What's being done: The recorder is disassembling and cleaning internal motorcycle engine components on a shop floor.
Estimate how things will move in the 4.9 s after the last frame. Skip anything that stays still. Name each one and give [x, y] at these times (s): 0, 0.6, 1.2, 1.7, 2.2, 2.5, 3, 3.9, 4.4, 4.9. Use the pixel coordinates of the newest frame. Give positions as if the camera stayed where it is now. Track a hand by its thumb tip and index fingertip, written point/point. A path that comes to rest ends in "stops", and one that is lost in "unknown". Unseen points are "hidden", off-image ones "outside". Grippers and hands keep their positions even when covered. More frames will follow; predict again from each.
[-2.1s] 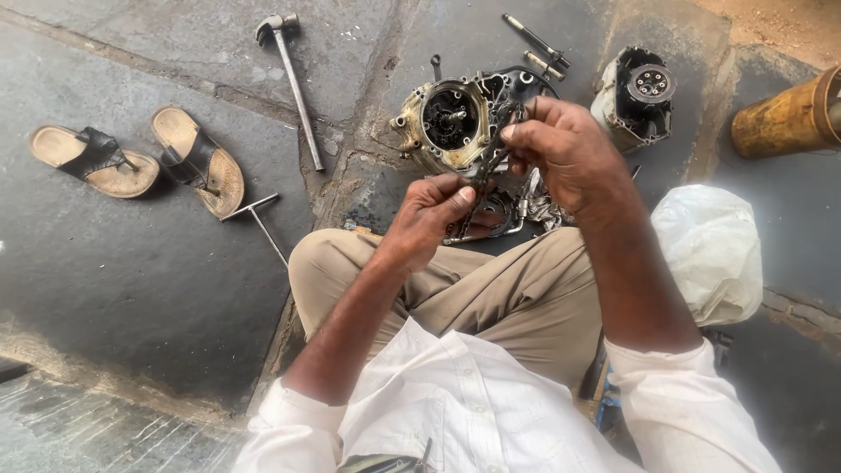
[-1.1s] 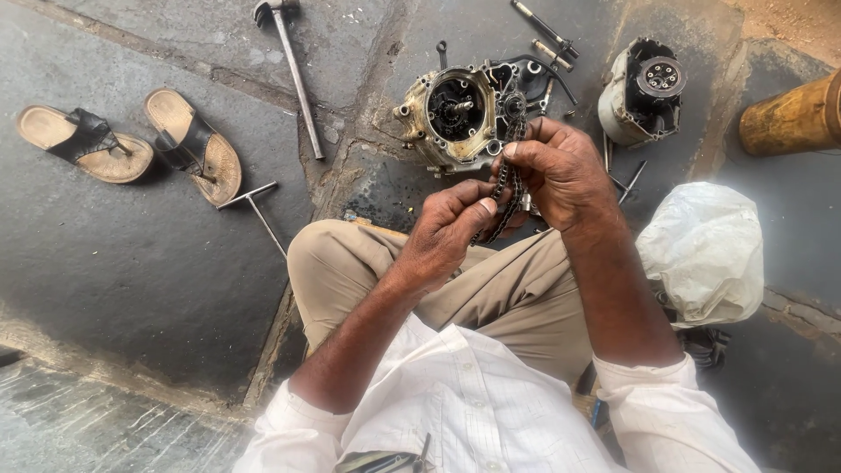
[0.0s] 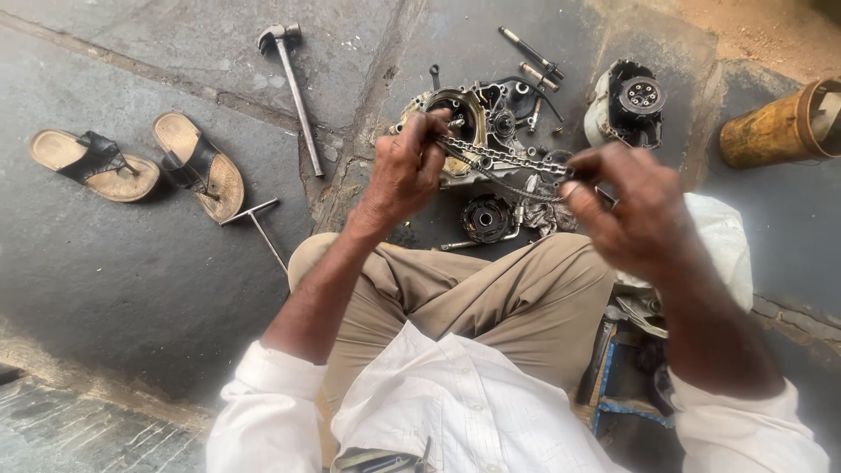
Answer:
dark metal timing chain: [506, 166] [548, 137] [544, 130] [535, 141] [498, 155] [505, 174] [500, 183] [452, 214] [749, 101] hidden
left hand: [435, 145]/[441, 134] [545, 157]/[560, 144] [501, 141]/[520, 98] [483, 107]/[499, 75] [448, 114]/[485, 99] [442, 172]/[481, 132] [435, 177]/[465, 142] [426, 169]/[445, 172] [566, 177]/[562, 165] [389, 207]/[390, 203]
right hand: [569, 180]/[577, 173] [561, 136]/[565, 119] [552, 145]/[534, 105] [564, 150]/[527, 127] [530, 208]/[494, 193] [539, 164]/[509, 154] [538, 176]/[520, 190] [493, 212]/[487, 210] outside [654, 88]/[667, 85]

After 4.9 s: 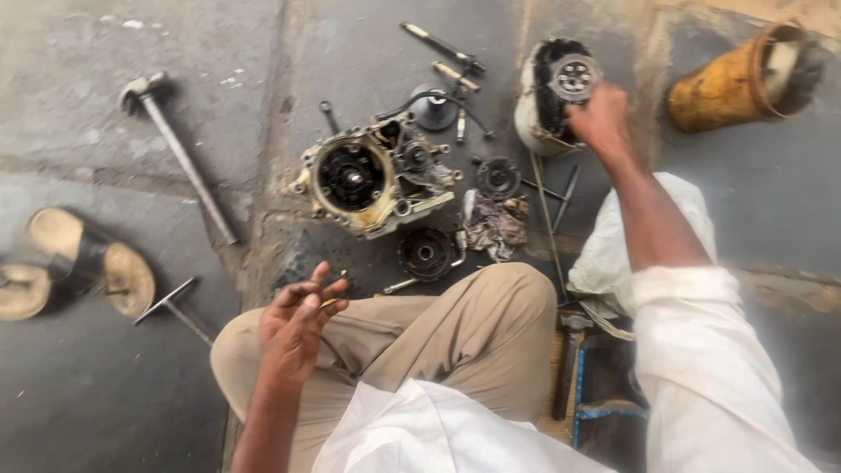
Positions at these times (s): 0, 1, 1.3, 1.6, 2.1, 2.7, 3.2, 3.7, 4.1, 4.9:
left hand: [310, 299]/[312, 290] [311, 240]/[304, 218] [291, 258]/[286, 242] [285, 262]/[286, 249] [298, 257]/[299, 246] [301, 260]/[301, 248] stops
right hand: [576, 93]/[590, 87] [203, 107]/[198, 87] [230, 116]/[222, 112] [356, 190]/[357, 183] [349, 183]/[351, 179] [351, 178]/[357, 182] [341, 187]/[358, 183] [342, 181]/[351, 183] [346, 181]/[355, 182] [350, 177]/[358, 179]

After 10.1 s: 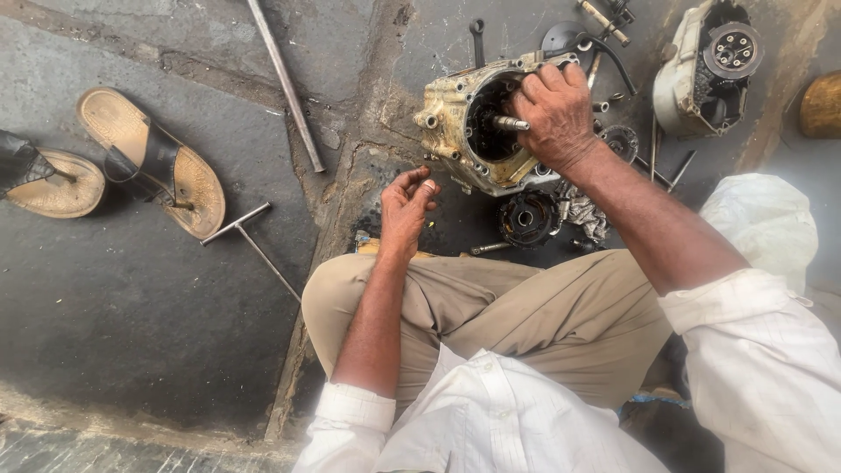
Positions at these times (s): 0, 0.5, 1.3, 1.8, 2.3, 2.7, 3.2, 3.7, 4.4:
left hand: [431, 184]/[427, 171] [431, 184]/[427, 170] [432, 186]/[428, 173] [433, 189]/[429, 176] [431, 187]/[426, 177] [433, 188]/[428, 177] [430, 212]/[421, 192] [515, 239]/[512, 219] [451, 192]/[449, 178]
right hand: [514, 105]/[522, 107] [518, 98]/[524, 104] [531, 102]/[531, 111] [514, 111]/[528, 114] [560, 161]/[562, 150] [549, 151]/[558, 153] [626, 152]/[620, 139] [573, 158]/[572, 156] [573, 153]/[578, 157]

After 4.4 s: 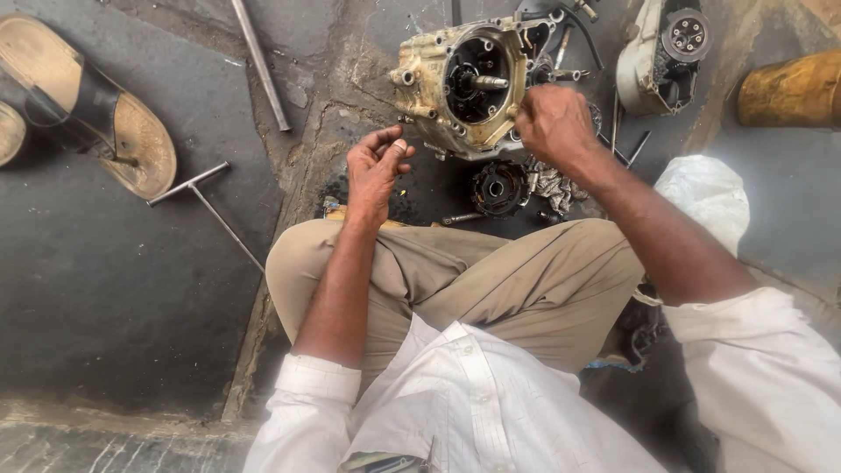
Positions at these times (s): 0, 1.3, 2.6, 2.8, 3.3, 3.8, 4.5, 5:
right hand: [524, 110]/[529, 116] [533, 112]/[541, 123] [542, 115]/[548, 112] [544, 110]/[548, 112] [533, 112]/[549, 121] [536, 116]/[548, 114] stops

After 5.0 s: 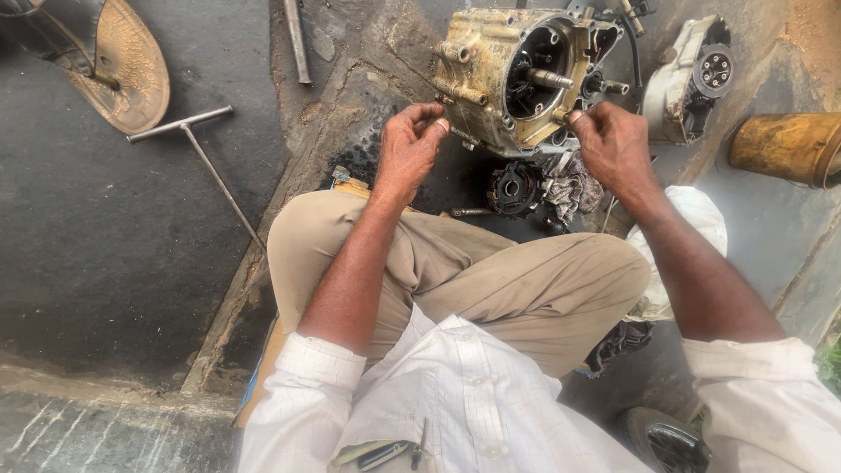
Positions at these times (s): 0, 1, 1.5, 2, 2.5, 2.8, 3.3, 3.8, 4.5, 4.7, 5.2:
left hand: [444, 123]/[440, 107] [443, 124]/[438, 107] [441, 123]/[435, 105] [438, 121]/[434, 107] [431, 122]/[428, 108] [426, 123]/[422, 108] stops
right hand: [576, 120]/[580, 125] [562, 125]/[569, 120] [567, 126]/[549, 123] [540, 175]/[522, 150] [631, 174]/[656, 140] [548, 154]/[547, 112] [526, 178]/[527, 131] [567, 134]/[573, 140] [558, 123]/[566, 127] stops

